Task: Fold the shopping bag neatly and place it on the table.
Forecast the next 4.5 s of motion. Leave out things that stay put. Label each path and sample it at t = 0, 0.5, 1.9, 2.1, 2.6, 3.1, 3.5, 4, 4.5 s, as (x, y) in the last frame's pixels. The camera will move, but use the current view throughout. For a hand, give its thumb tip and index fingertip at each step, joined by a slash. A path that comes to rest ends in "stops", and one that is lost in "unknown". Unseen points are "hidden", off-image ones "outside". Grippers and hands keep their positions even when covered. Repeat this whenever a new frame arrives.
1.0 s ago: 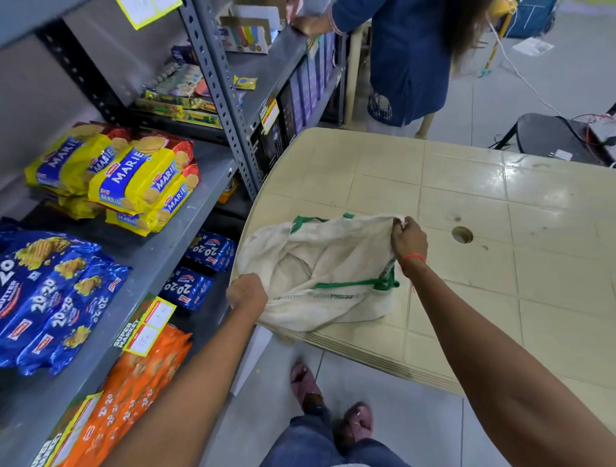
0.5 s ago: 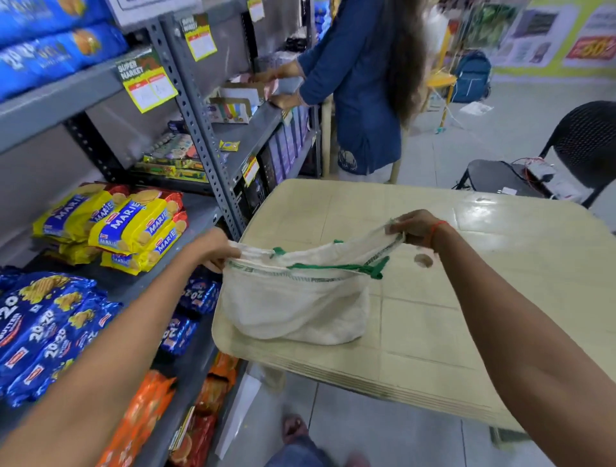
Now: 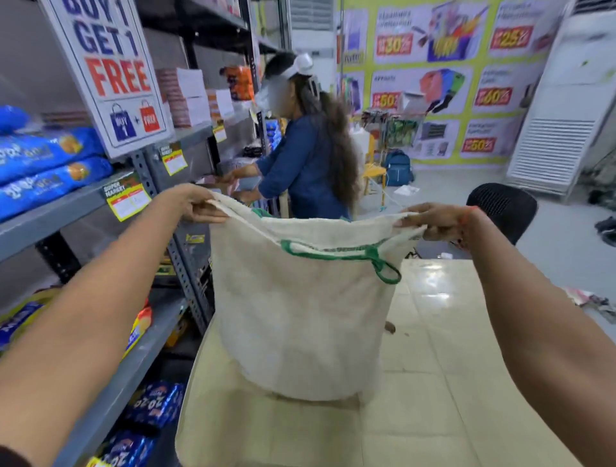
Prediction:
white cloth shopping bag with green handles: (303, 308) (297, 284) (301, 352) (303, 340) (305, 338) (312, 361) (316, 376) (318, 370) (311, 401)
left hand: (210, 203)/(219, 207) (217, 194)/(226, 190) (215, 350)/(221, 354) (220, 316)/(225, 321) (261, 375)/(250, 348) (291, 443)/(285, 434) outside/(254, 450) (274, 437)/(267, 425) (288, 365)/(284, 352)
right hand: (399, 231)/(397, 233) (389, 207)/(395, 201) (396, 330)/(394, 335) (381, 296)/(378, 297) (312, 352)/(324, 335) (344, 357)/(344, 343) outside/(320, 463) (323, 451)/(331, 453) (345, 363)/(351, 369)

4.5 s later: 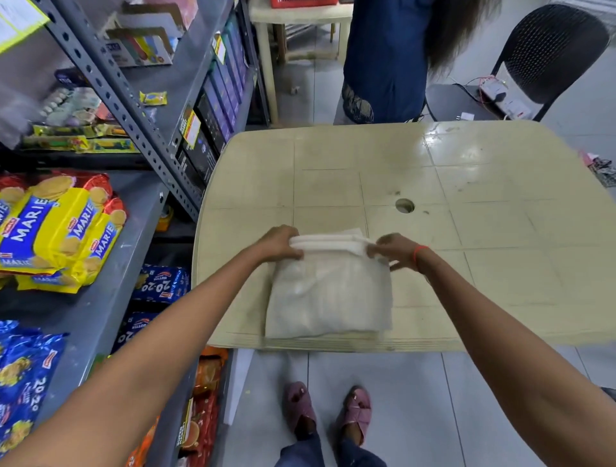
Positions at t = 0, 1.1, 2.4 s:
white cloth shopping bag with green handles: (330, 287) (331, 293) (259, 285)
left hand: (303, 255)/(295, 240) (303, 274)/(293, 280) (255, 288)/(239, 263)
right hand: (367, 250)/(373, 255) (366, 279)/(367, 284) (268, 287)/(269, 262)

